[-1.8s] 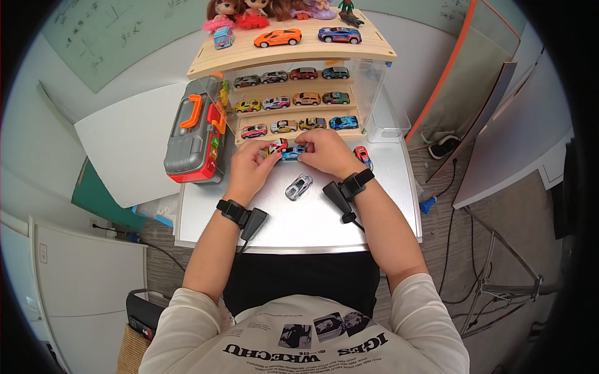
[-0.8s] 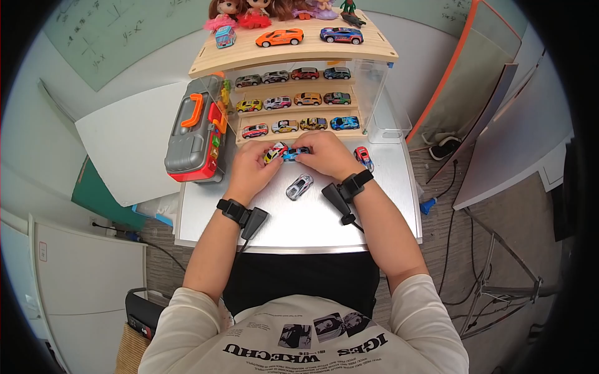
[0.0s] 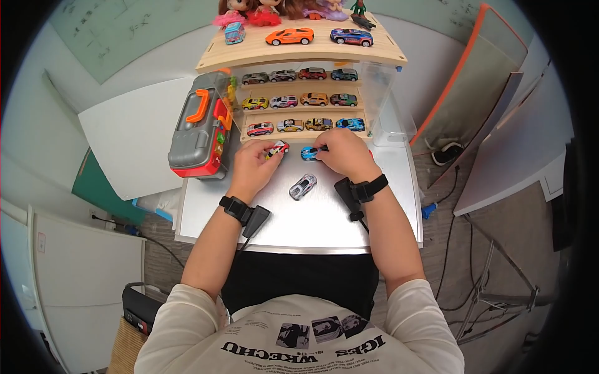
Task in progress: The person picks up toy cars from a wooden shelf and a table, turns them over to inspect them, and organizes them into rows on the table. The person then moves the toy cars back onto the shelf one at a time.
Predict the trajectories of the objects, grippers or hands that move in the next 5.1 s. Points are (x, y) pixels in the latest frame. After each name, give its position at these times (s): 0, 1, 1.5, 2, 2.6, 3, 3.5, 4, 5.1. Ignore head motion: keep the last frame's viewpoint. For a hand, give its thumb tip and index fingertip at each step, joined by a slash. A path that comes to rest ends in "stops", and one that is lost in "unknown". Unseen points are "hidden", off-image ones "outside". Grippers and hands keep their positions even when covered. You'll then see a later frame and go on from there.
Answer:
light blue toy sports car: (314, 152) (316, 154) (314, 155) (319, 153) (323, 157) (322, 157) (321, 159) (321, 151) (326, 152)
left hand: (280, 155)/(273, 145) (280, 156)/(273, 145) (280, 155)/(273, 145) (278, 156)/(272, 145) (282, 164)/(277, 146) (279, 157)/(274, 143) (268, 150)/(266, 145) (268, 149)/(267, 148) unknown
right hand: (321, 154)/(318, 148) (321, 154)/(319, 149) (321, 156)/(319, 150) (325, 156)/(322, 149) (332, 157)/(328, 152) (328, 156)/(327, 149) (325, 149)/(326, 142) (328, 157)/(325, 149) (335, 153)/(330, 147)

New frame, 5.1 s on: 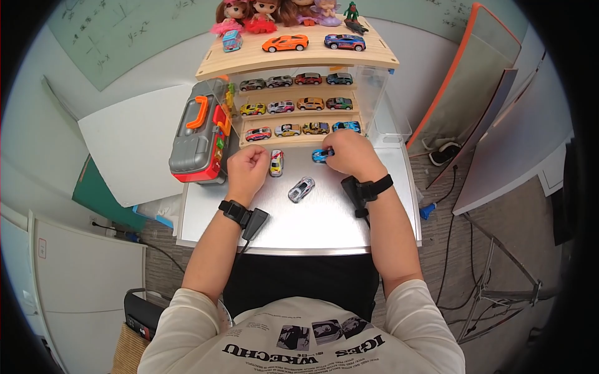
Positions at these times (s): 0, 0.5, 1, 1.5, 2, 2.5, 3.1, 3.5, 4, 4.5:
light blue toy sports car: (323, 155) (318, 156) (312, 158) (301, 150) (295, 156) stops
right hand: (332, 156)/(326, 150) (323, 157)/(317, 150) (320, 161)/(314, 152) (309, 154)/(305, 145) (303, 159)/(298, 150) (302, 160)/(299, 153) stops

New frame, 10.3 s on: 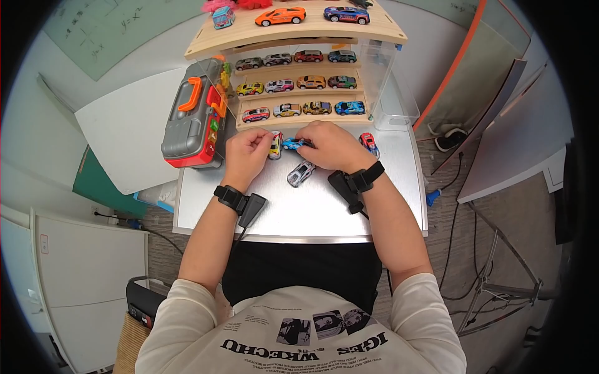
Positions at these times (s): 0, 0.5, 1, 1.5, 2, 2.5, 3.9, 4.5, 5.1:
red, white and yellow toy car: (275, 145) (275, 145) (271, 140) (267, 127) (254, 135) (246, 134) (251, 140) (247, 138) (246, 142)
silver toy car: (300, 173) (300, 173) (300, 173) (300, 173) (300, 173) (300, 173) (300, 173) (300, 173) (276, 175)
left hand: (271, 135)/(269, 135) (272, 136)/(269, 135) (278, 144)/(267, 127) (267, 136)/(261, 122) (258, 139)/(249, 134) (247, 140)/(239, 139) (256, 158)/(261, 147) (259, 157)/(258, 150) (263, 174)/(270, 157)

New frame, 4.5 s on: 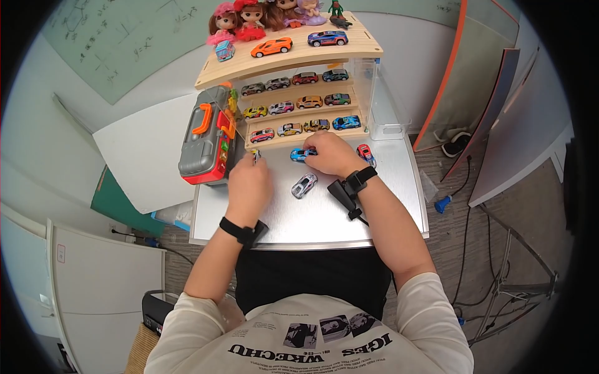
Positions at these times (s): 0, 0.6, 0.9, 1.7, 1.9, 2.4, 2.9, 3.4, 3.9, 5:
light blue toy sports car: (303, 154) (303, 154) (303, 153) (303, 154) (303, 154) (303, 154) (297, 159) (290, 154) stops
silver toy car: (304, 185) (281, 188) (279, 184) (280, 174) (278, 166) (273, 153) stops
left hand: (265, 172)/(264, 166) (269, 187)/(274, 172) (282, 201)/(283, 186) (277, 188)/(284, 176) (274, 179)/(279, 170) (275, 165)/(274, 162) (283, 184)/(283, 181) stops
right hand: (309, 158)/(308, 149) (309, 158)/(307, 149) (309, 157)/(307, 149) (309, 157)/(307, 149) (309, 157)/(307, 150) (309, 157)/(307, 149) (300, 170)/(297, 151) (293, 164)/(290, 147) (295, 161)/(294, 140) (320, 198)/(319, 185)

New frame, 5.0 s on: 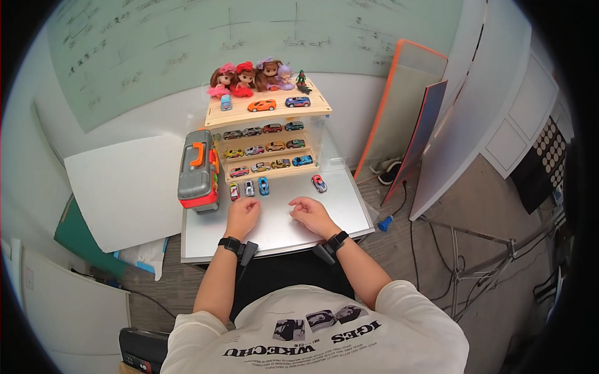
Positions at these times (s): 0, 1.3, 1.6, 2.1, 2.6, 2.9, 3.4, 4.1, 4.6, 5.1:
red and blue toy car: (319, 183) (278, 183) stops
blue and black patterned toy car: (302, 161) (302, 161) (302, 161) (300, 163) (292, 186) stops
olive yellow and black toy car: (280, 164) (280, 164) (280, 164) (280, 164) (280, 164) (280, 164) (278, 163) (302, 179) stops
left hand: (259, 204)/(257, 203) (259, 206)/(259, 205) (259, 206)/(260, 205) (259, 204)/(259, 204) (258, 205)/(258, 204) (258, 205)/(259, 204) (259, 206)/(259, 206) (261, 212)/(261, 212) (260, 209)/(260, 208) (246, 172)/(244, 165)
right hand: (291, 213)/(289, 205) (275, 188)/(287, 186) (272, 186)/(284, 184) (305, 168)/(305, 160) (290, 190)/(303, 191) (287, 184)/(299, 185) (278, 165)/(282, 161) (300, 182)/(312, 183) (300, 173)/(309, 181) (316, 169)/(314, 178)

